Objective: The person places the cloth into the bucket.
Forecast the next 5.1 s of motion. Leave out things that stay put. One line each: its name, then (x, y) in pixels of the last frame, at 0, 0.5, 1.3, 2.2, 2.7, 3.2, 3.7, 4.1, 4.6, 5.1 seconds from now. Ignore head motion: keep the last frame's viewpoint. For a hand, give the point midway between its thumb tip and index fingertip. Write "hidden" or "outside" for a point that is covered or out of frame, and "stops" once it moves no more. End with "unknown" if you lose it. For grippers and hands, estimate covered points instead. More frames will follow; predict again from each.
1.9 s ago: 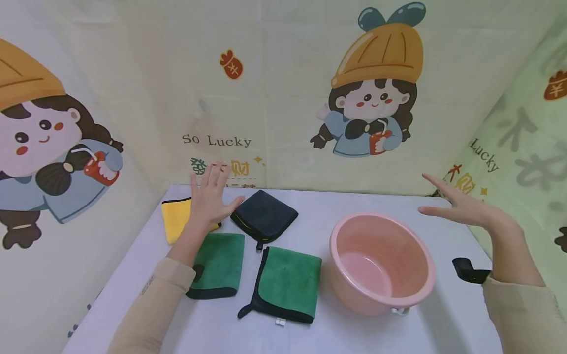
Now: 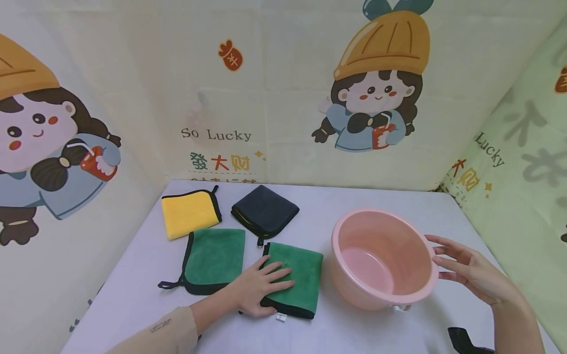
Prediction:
green cloth with black trim: (291, 279) (292, 277) (294, 272) (306, 217) (346, 223) (376, 237) (385, 246) (388, 248) (391, 254) (390, 260)
left hand: (286, 300) (288, 300) (290, 285) (301, 221) (339, 221) (367, 234) (387, 249) (395, 258) (395, 267) (393, 272)

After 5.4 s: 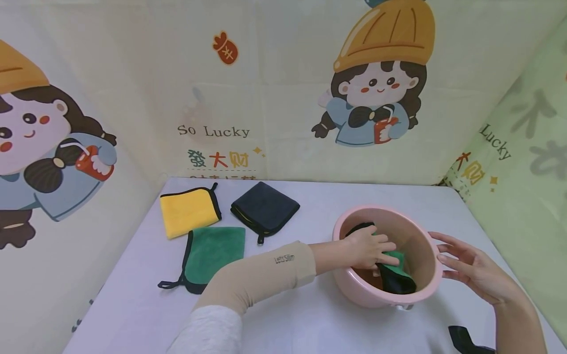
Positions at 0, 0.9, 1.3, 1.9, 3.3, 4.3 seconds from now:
green cloth with black trim: (388, 263) (382, 269) (373, 262) stops
left hand: (391, 273) (387, 269) (354, 230) (252, 238) (229, 269) (228, 258)

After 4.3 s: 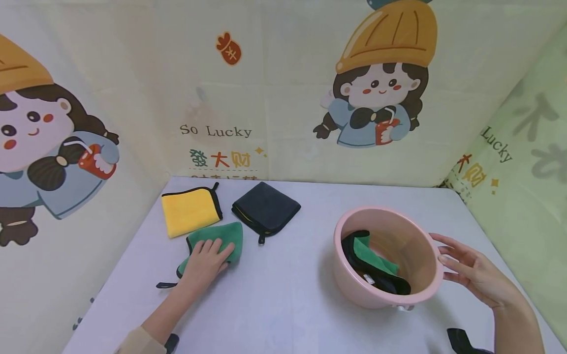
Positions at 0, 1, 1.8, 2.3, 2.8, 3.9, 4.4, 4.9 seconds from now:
green cloth with black trim: (214, 247) (258, 205) (329, 203) (358, 214) (372, 228) (384, 236) (388, 243) (383, 252)
left hand: (229, 258) (273, 214) (345, 209) (377, 222) (400, 246) (410, 268) (410, 276) (405, 280)

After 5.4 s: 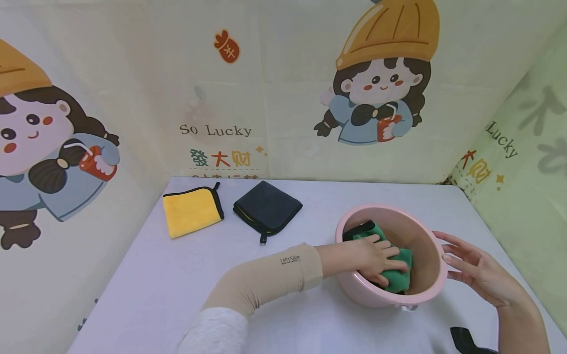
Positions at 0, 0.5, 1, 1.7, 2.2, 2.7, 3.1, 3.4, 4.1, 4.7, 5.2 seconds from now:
yellow cloth with black trim: (192, 211) (192, 211) (192, 211) (192, 211) (192, 211) (193, 208) (192, 206) (191, 204) (196, 195) (224, 180) (268, 177)
left hand: (403, 283) (400, 253) (288, 190) (197, 203) (187, 215) (185, 221) (182, 221) (180, 220) (187, 207) (214, 192) (256, 189)

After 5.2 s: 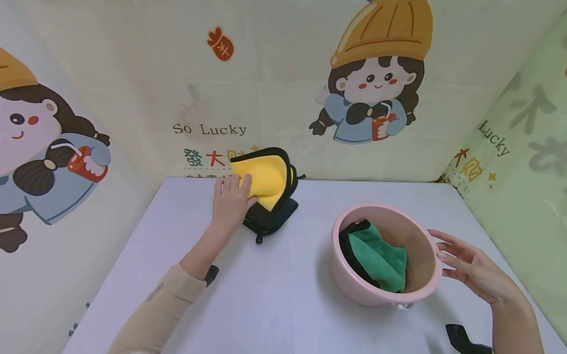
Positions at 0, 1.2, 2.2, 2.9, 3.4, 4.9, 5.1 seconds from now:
yellow cloth with black trim: (264, 177) (378, 226) (391, 250) (389, 253) (388, 254) stops
left hand: (251, 189) (357, 230) (377, 248) (376, 260) (378, 250) (249, 202) (248, 207)

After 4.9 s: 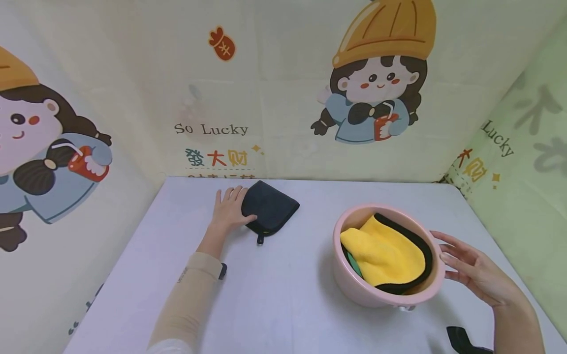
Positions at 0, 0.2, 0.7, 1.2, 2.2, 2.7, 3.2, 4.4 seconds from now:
dark gray cloth: (266, 206) (266, 206) (267, 206) (268, 207) (267, 204) (268, 204) (278, 194) (369, 213)
left hand: (250, 203) (249, 207) (251, 214) (252, 214) (250, 212) (251, 210) (258, 198) (339, 205)

